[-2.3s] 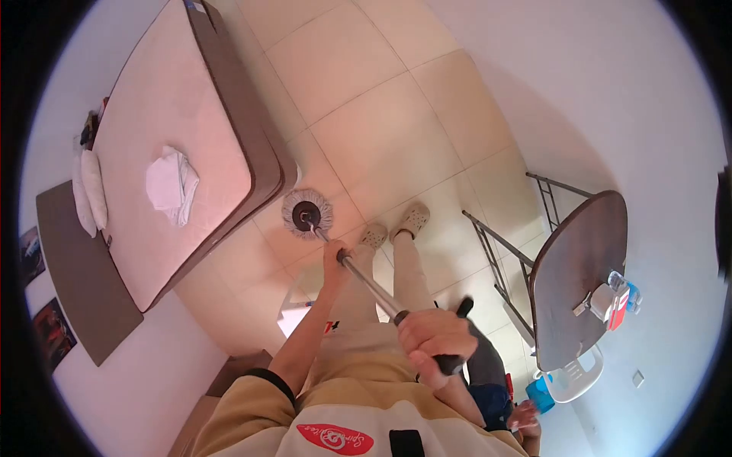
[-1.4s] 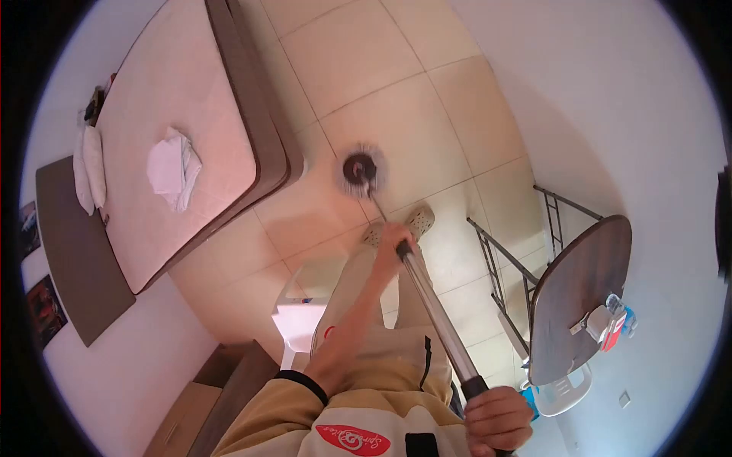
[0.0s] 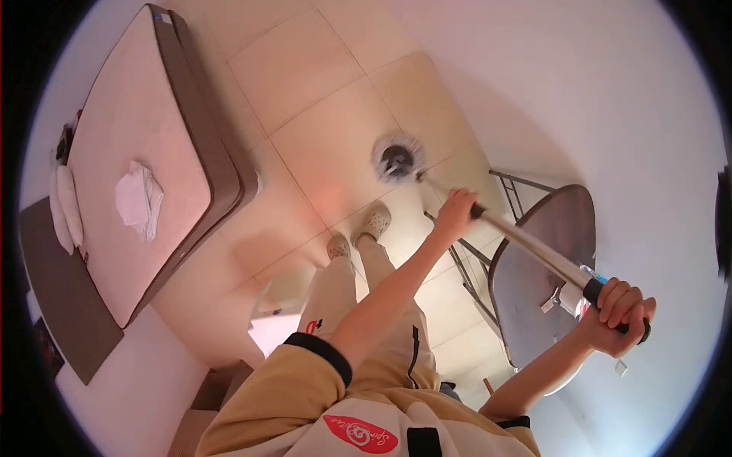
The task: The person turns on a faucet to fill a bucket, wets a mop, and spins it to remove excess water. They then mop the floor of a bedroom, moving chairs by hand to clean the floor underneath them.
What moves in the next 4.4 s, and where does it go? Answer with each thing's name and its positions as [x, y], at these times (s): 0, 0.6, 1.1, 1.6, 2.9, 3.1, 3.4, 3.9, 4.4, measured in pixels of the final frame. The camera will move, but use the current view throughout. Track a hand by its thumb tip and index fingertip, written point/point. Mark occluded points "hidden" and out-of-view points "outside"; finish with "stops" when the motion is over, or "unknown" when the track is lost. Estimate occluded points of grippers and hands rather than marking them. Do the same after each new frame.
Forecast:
spin mop with metal handle: [480, 213] [250, 315] [361, 240] [493, 203] [228, 404] [241, 413] [305, 407] [414, 347] [459, 284]
left hand: [473, 216]/[475, 205] [260, 294]/[250, 291] [369, 215]/[364, 204] [485, 193]/[484, 184] [280, 356]/[259, 352] [291, 403]/[277, 404] [288, 392]/[279, 392] [418, 281]/[427, 287] [461, 253]/[453, 257]
right hand: [629, 313]/[624, 321] [268, 366]/[274, 367] [488, 362]/[491, 358] [615, 318]/[604, 325] [278, 438]/[293, 434] [288, 438]/[306, 434] [401, 455]/[417, 444] outside [411, 406]/[417, 410]

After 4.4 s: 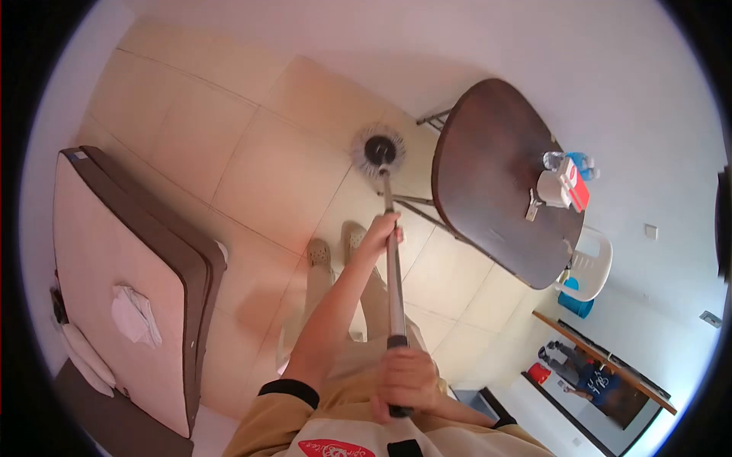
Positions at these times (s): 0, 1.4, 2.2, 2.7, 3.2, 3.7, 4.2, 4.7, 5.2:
spin mop with metal handle: [391, 242] [368, 258] [364, 360] [398, 352] [449, 406] [544, 396] [569, 375] [568, 307] [570, 282]
white plastic chair: [285, 356] [285, 356] [285, 356] [285, 356] [339, 405] [348, 415] [366, 415] [420, 226] [429, 104]
left hand: [399, 212]/[395, 219] [372, 234]/[373, 242] [351, 322]/[352, 326] [391, 302]/[395, 306] [355, 438]/[344, 449] [327, 448]/[328, 445] outside/[315, 456] [302, 270]/[331, 246] [380, 67]/[397, 78]
right hand: [378, 386]/[384, 389] [471, 417]/[474, 408] [469, 436]/[462, 428] [497, 440]/[493, 425] [540, 428]/[534, 413] [584, 395]/[576, 385] [591, 386]/[581, 376] [609, 352]/[595, 350] [602, 350]/[589, 351]

